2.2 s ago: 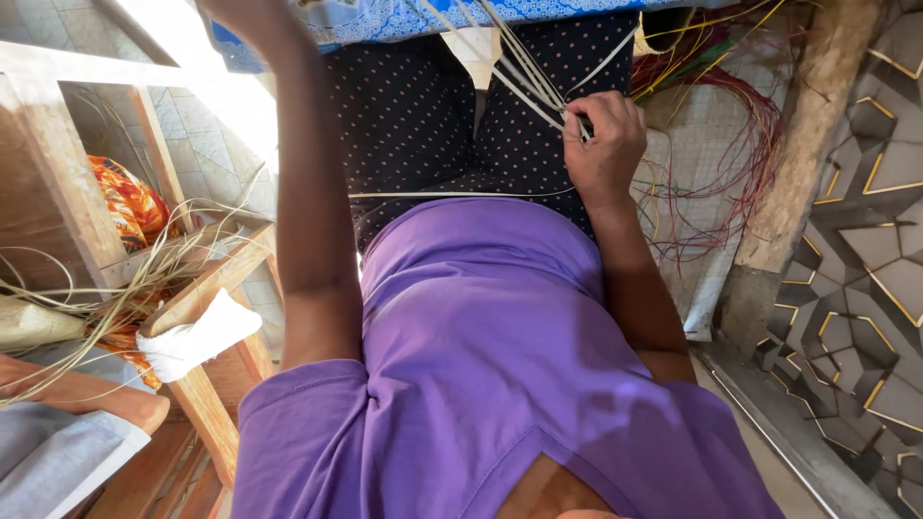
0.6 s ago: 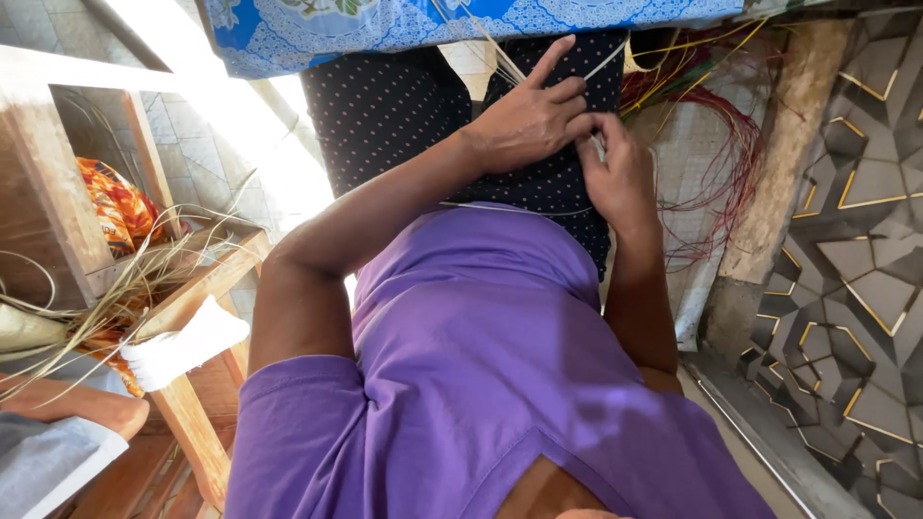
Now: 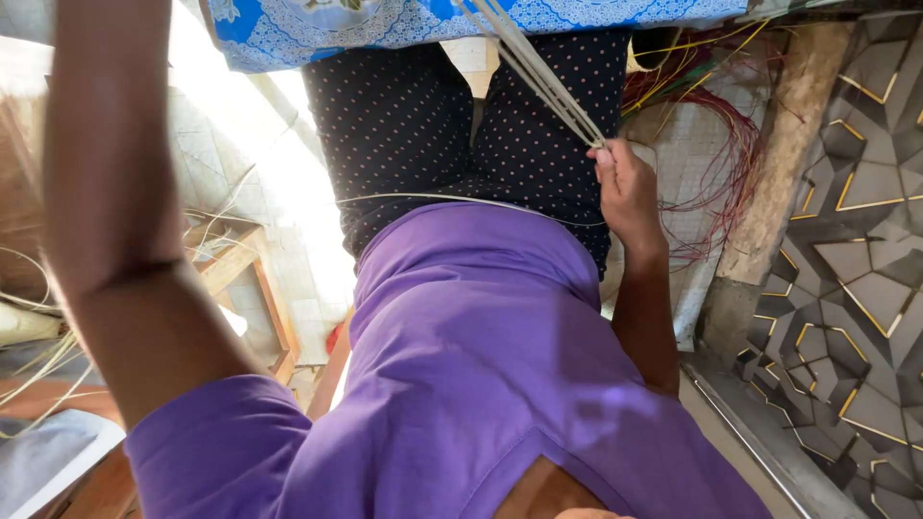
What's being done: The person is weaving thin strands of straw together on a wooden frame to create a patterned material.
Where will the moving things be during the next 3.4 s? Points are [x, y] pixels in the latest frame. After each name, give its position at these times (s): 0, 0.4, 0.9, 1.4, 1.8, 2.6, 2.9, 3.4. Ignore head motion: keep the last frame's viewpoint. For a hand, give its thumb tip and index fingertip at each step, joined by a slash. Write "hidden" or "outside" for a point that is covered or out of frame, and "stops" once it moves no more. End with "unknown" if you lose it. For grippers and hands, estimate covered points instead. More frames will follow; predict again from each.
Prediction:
bunch of woven pale straw strands: [594, 141] [568, 92] [559, 103] [555, 99] [561, 98] [560, 97] [565, 98] [580, 125]
single pale straw strand: hidden hidden hidden hidden hidden outside [587, 3] outside
right hand: [606, 149]/[591, 156] [571, 96]/[565, 106] [589, 163]/[598, 162] [619, 285]/[627, 244] outside outside outside [635, 94]/[657, 89]

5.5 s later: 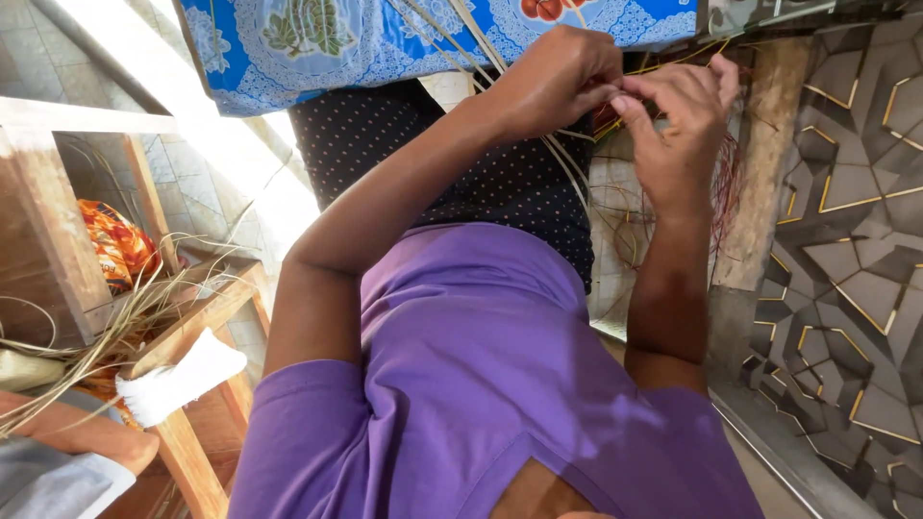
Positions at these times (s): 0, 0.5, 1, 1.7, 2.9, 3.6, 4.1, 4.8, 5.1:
bunch of woven pale straw strands: [548, 141] [548, 141] [548, 141] [529, 119] stops
single pale straw strand: [609, 87] [743, 31] [445, 94] [387, 173] [390, 178] [389, 172] [389, 172] [389, 162] [389, 161]
right hand: [615, 91]/[624, 91] [833, 173]/[833, 171] [724, 123]/[723, 125] [543, 115]/[552, 118] [540, 107]/[548, 112] [537, 103]/[534, 103] stops

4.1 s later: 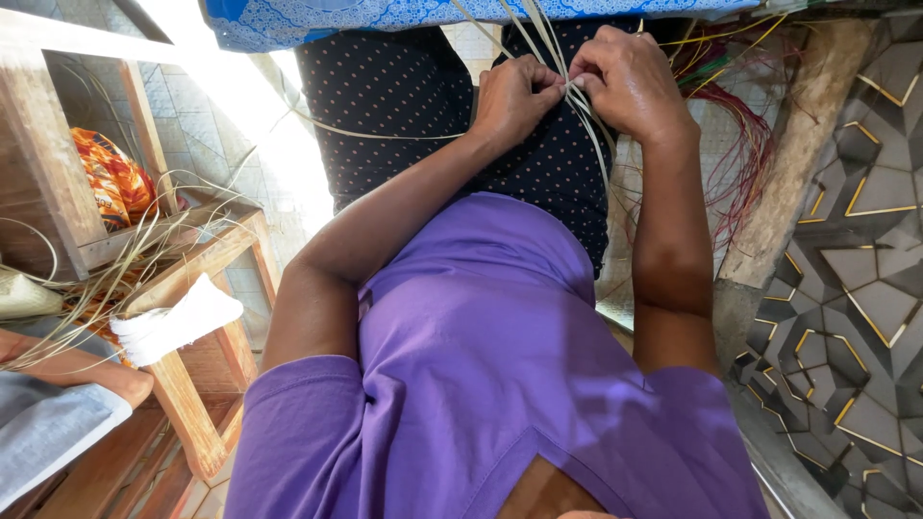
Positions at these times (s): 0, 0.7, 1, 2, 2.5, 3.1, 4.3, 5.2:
single pale straw strand: [404, 137] [405, 125] [405, 125] [407, 98] [411, 97] [411, 98] [415, 113] [411, 116]
right hand: [580, 75]/[580, 80] [576, 79]/[577, 79] [582, 78]/[579, 79] [575, 98]/[582, 96] [578, 107]/[575, 101] [582, 97]/[584, 93] [595, 58]/[596, 53] [565, 110]/[568, 121]

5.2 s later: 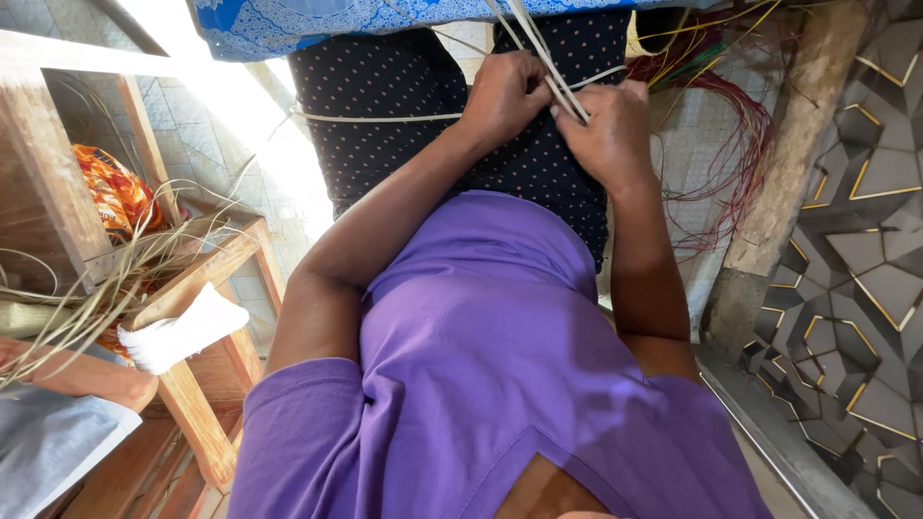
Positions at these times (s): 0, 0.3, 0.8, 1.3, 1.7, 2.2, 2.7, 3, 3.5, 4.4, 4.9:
bunch of woven pale straw strands: [557, 92] [553, 92] [559, 88] [567, 91] [569, 87] [559, 92] [563, 91] [553, 98] [571, 121] [555, 78] [559, 83]
single pale straw strand: [404, 118] [401, 115] [402, 111] [407, 109] [409, 109] [399, 83] [401, 104] [399, 78] hidden hidden hidden
left hand: [548, 86]/[542, 98] [546, 77]/[537, 93] [555, 76]/[544, 88] [566, 73]/[555, 88] [566, 86]/[561, 83] [550, 81]/[543, 62] [535, 101]/[527, 106] [564, 106]/[552, 109] outside/[442, 5] [548, 52]/[533, 65] [556, 89]/[542, 91]
right hand: [557, 105]/[561, 115] [710, 204]/[709, 207] [575, 86]/[573, 63] [575, 72]/[550, 118] [566, 93]/[565, 113] [556, 99]/[559, 124] [561, 97]/[557, 124] [561, 114]/[567, 122] [567, 128]/[583, 141] [558, 86]/[559, 112] [561, 91]/[570, 114]

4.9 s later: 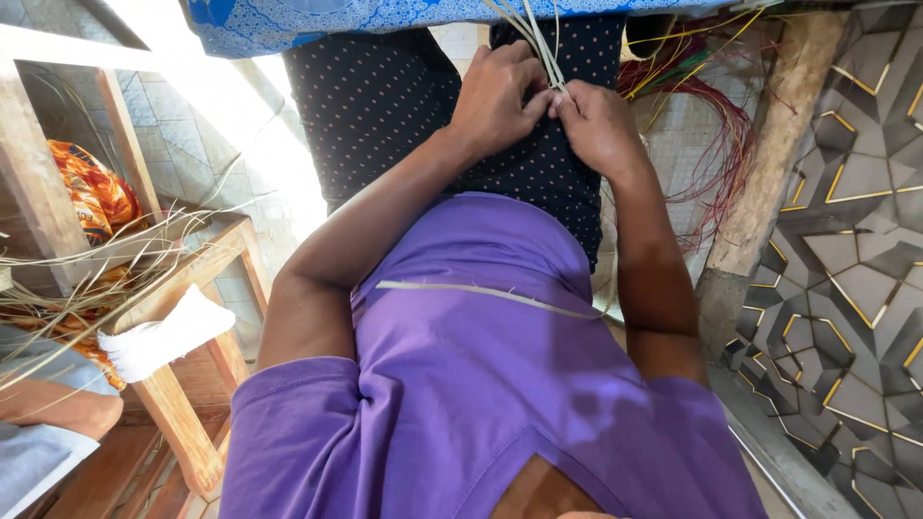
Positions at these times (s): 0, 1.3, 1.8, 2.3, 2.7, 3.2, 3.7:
bunch of woven pale straw strands: [558, 89] [567, 106] [567, 99] [564, 102] [570, 96] [578, 121] [578, 121]
left hand: [552, 95]/[538, 96] [568, 96]/[555, 96] [568, 91]/[556, 94] [561, 94]/[547, 96] [559, 97]/[545, 86] [559, 58]/[557, 48] [630, 78]/[625, 78]
right hand: [556, 97]/[565, 119] [566, 130]/[576, 132] [593, 277]/[601, 282] outside outside outside [622, 88]/[653, 39]

